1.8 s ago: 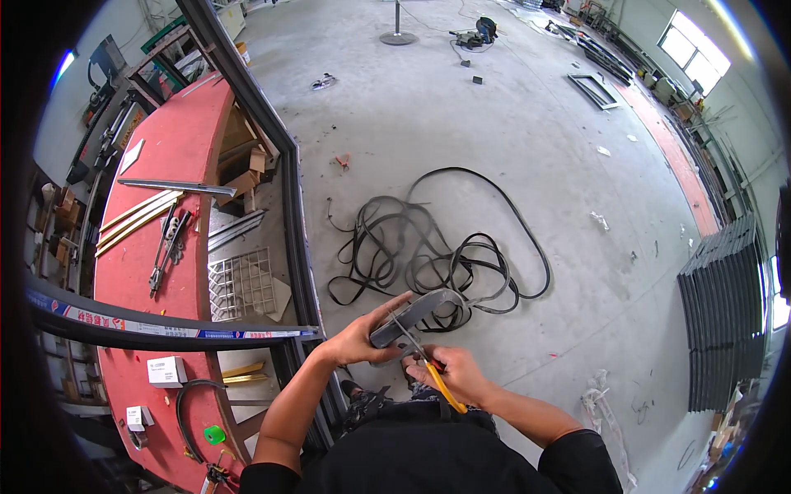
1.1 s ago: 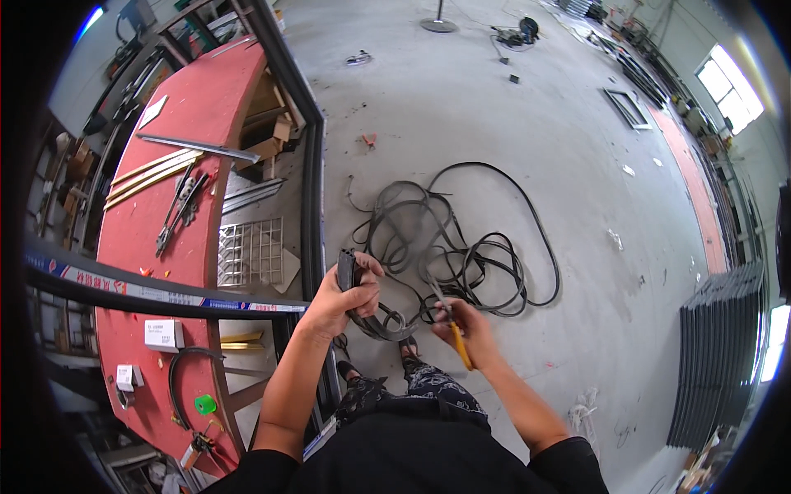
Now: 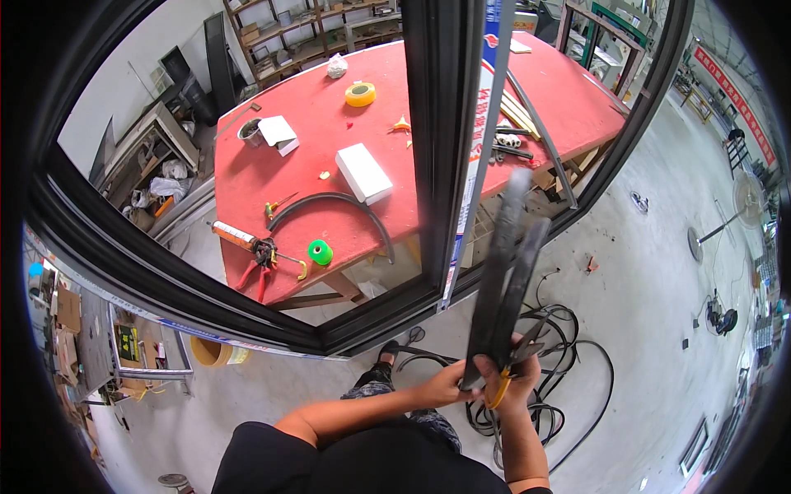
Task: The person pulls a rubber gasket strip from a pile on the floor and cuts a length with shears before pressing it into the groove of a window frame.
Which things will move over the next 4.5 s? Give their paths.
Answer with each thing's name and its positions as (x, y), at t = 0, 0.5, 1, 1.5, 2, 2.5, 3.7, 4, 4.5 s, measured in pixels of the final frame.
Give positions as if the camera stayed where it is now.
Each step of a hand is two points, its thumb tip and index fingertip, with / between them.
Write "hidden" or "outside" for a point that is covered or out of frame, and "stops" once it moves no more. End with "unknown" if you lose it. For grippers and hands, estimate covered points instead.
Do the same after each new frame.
shears with yellow and orange handles: (509, 367) (392, 270) (465, 370) (428, 460) (417, 416) (432, 412) (435, 347) (565, 373) (568, 355)
long tangled black rubber gasket strip: (544, 370) (544, 370) (544, 370) (544, 370) (509, 400) (507, 399) (518, 400) (522, 386) (519, 362)
short black rubber gasket strip: (482, 333) (341, 267) (377, 194) (394, 185) stops
short black rubber gasket strip: (504, 327) (363, 242) (397, 196) (388, 158) stops
left hand: (481, 392)/(488, 367) (402, 287)/(405, 288) (334, 61)/(340, 68) (418, 359)/(422, 352) (382, 401)/(380, 399) (383, 393)/(380, 394) (423, 344)/(421, 328) (483, 375)/(468, 358) (475, 388)/(475, 369)
right hand: (475, 360)/(501, 336) (371, 275)/(393, 240) (455, 364)/(473, 360) (430, 450)/(431, 453) (417, 418)/(420, 420) (433, 416)/(437, 416) (449, 345)/(445, 324) (564, 362)/(566, 351) (564, 339)/(559, 341)

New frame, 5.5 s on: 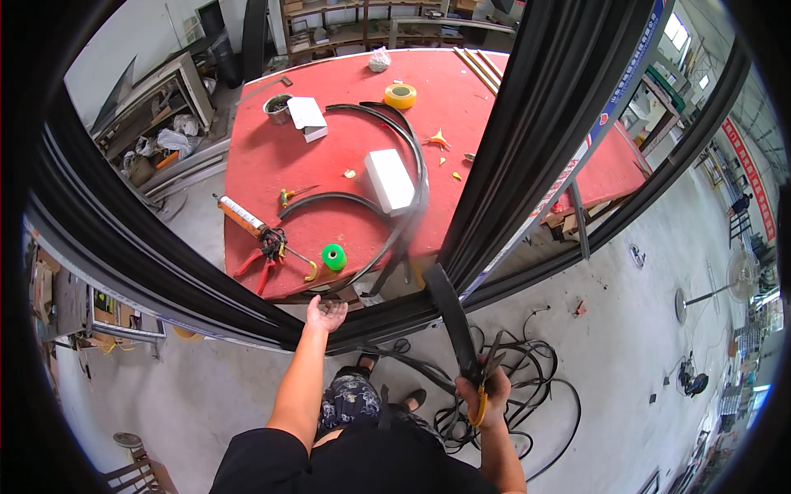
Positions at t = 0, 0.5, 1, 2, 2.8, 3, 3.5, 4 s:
shears with yellow and orange handles: (482, 385) (502, 389) (527, 377) (616, 405) (547, 370) (520, 360) (553, 384) (545, 405)
long tangled black rubber gasket strip: (513, 389) (518, 402) (535, 415) (553, 448) (545, 436) (547, 431) (532, 429) (533, 415)
short black rubber gasket strip: (420, 191) (424, 197) (333, 131) (575, 279) (542, 264) (507, 248) (448, 219) (438, 271)
right hand: (456, 383)/(471, 361) (475, 387)/(490, 370) (504, 375)/(522, 359) (629, 373)/(651, 374) (531, 349)/(575, 340) (507, 339)/(548, 334) (546, 379)/(571, 376) (540, 408)/(557, 398)

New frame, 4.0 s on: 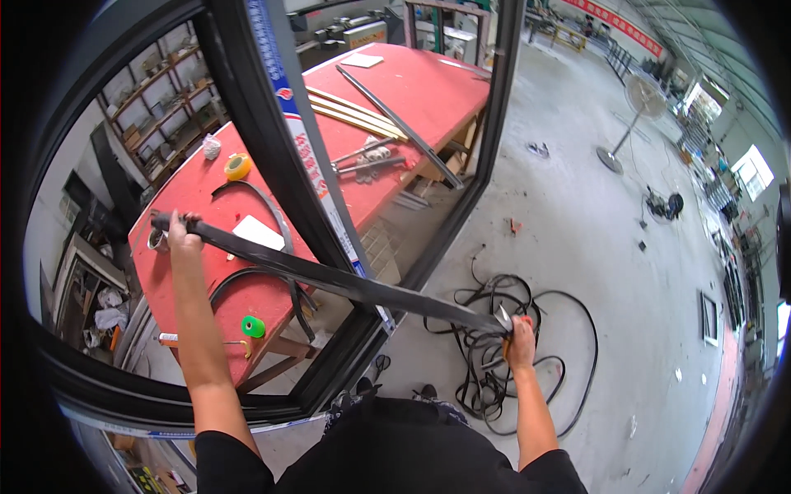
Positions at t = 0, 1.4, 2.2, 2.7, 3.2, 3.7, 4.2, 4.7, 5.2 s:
shears with yellow and orange handles: (509, 330) (455, 321) (507, 289) (474, 332) (537, 345) (432, 369) (422, 364) stops
long tangled black rubber gasket strip: (501, 346) (526, 331) (529, 355) (548, 336) (547, 326) (548, 328) (549, 331) (548, 328) (543, 327)
short black rubber gasket strip: (340, 284) (401, 276) (390, 336) (422, 369) (419, 376) (412, 392) (409, 397) (417, 395) (447, 385)
left hand: (172, 209)/(181, 214) (348, 260)/(348, 241) (393, 314)/(401, 304) (479, 296)/(476, 343) (403, 317)/(422, 338) (356, 328)/(379, 352) (342, 354)/(359, 372) (337, 371)/(351, 383) (340, 392)/(346, 385)
right hand: (508, 335)/(514, 317) (436, 321)/(454, 298) (513, 286)/(509, 270) (488, 325)/(484, 317) (513, 343)/(514, 327) (429, 360)/(409, 369) (423, 353)/(393, 367) (424, 353)/(395, 374) (415, 369)/(411, 373)

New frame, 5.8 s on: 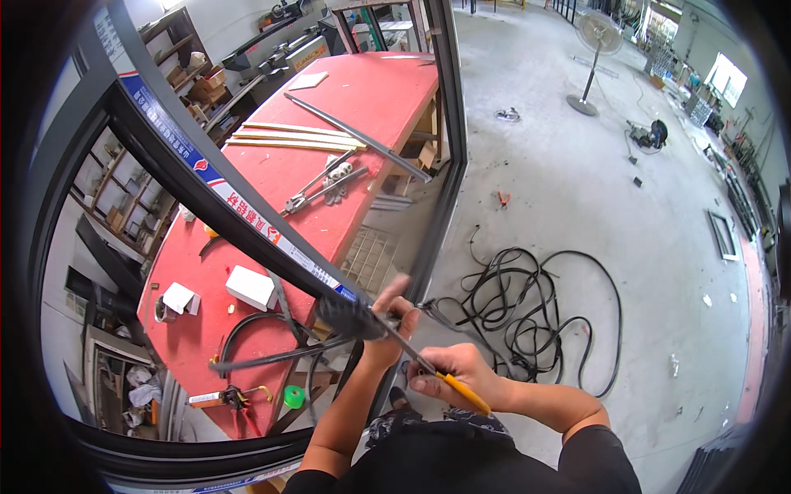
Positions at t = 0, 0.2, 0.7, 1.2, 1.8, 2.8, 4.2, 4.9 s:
shears with yellow and orange handles: (433, 369) (463, 327) (450, 325) (400, 345) (491, 323) (532, 281) (463, 403) (484, 401)
long tangled black rubber gasket strip: (519, 311) (514, 310) (460, 302) (438, 322) (449, 347) (446, 343) (516, 333) (516, 333)
short black rubber gasket strip: (340, 336) (359, 300) (347, 339) (353, 339) (430, 307) (238, 370) (273, 331) (273, 331)
short black rubber gasket strip: (356, 324) (370, 289) (341, 323) (333, 331) (453, 297) (473, 336) (480, 400) (475, 391)
left hand: (417, 313)/(406, 285) (399, 293)/(397, 288) (320, 279)/(329, 289) (257, 279)/(267, 302) (362, 350)/(367, 286) (194, 361)/(212, 362) (398, 379)/(406, 383) (416, 408)/(407, 416)
right hand: (412, 385)/(415, 380) (439, 334)/(439, 336) (424, 334)/(430, 304) (374, 371)/(378, 328) (458, 348)/(473, 303) (516, 269)/(516, 284) (455, 405)/(459, 396) (475, 400)/(483, 398)

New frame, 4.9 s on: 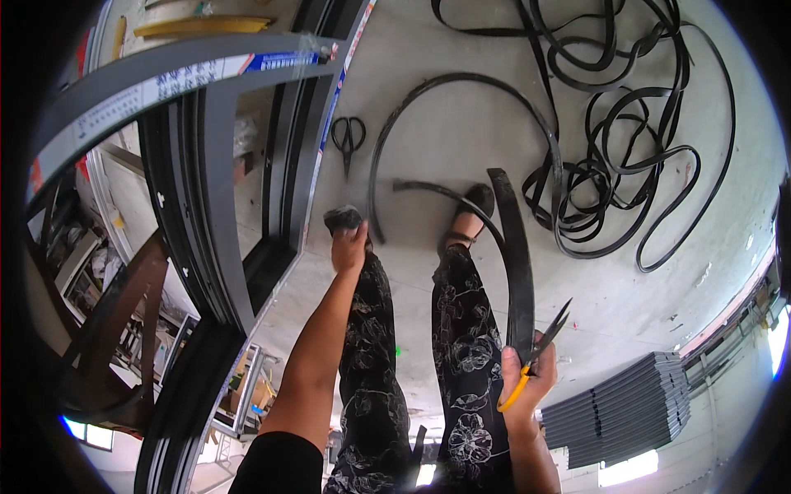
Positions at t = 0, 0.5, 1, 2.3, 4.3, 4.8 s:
shears with yellow and orange handles: (531, 363) (514, 365) (476, 354) hidden hidden hidden
long tangled black rubber gasket strip: (606, 130) (608, 141) (606, 147) hidden hidden hidden
short black rubber gasket strip: (519, 303) (506, 297) (477, 330) hidden hidden hidden
left hand: (377, 224)/(361, 232) (400, 210)/(396, 207) (381, 231)/(382, 224) unknown
right hand: (510, 348)/(531, 337) (484, 353)/(515, 337) (458, 342)/(484, 331) unknown

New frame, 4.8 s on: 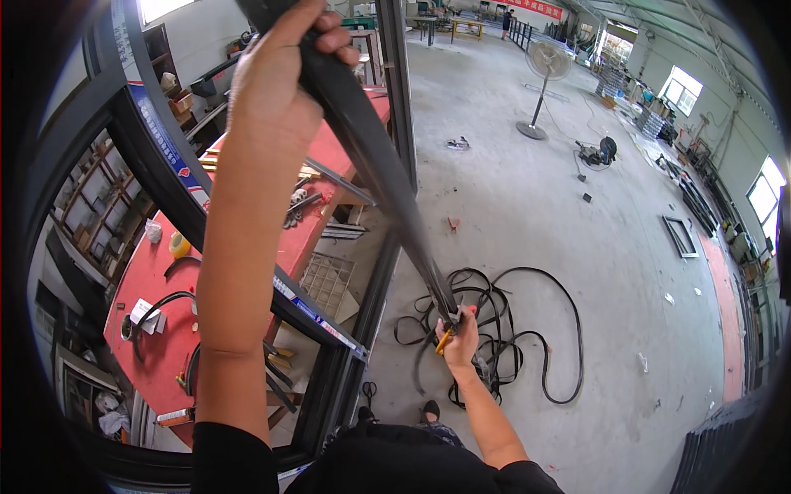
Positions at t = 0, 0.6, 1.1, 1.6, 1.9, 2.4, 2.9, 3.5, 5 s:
shears with yellow and orange handles: (450, 329) (507, 344) (463, 296) (408, 318) (355, 322) (317, 326) (318, 342) (342, 350) (356, 344)
long tangled black rubber gasket strip: (484, 333) (457, 318) (388, 353) (391, 356) (379, 352) (379, 347) (420, 325) (428, 324) (416, 320)
short black rubber gasket strip: (402, 222) (312, 352) (268, 351) (257, 337) (244, 350) (243, 359) (249, 343) (239, 330) (244, 303)
left hand: outside/(310, 10) (88, 224)/(95, 233) (104, 313)/(111, 322) (136, 317)/(141, 324) (131, 321)/(142, 328) (282, 338)/(310, 330) (291, 321)/(305, 325) (216, 305)/(227, 312) (259, 315)/(291, 316)
right hand: (441, 322)/(459, 309) (495, 344)/(512, 327) (447, 297)/(444, 273) (405, 326)/(391, 306) (350, 331)/(340, 313) (318, 329)/(308, 316) (320, 349)/(310, 325) (328, 368)/(334, 328) (340, 354)/(344, 346)

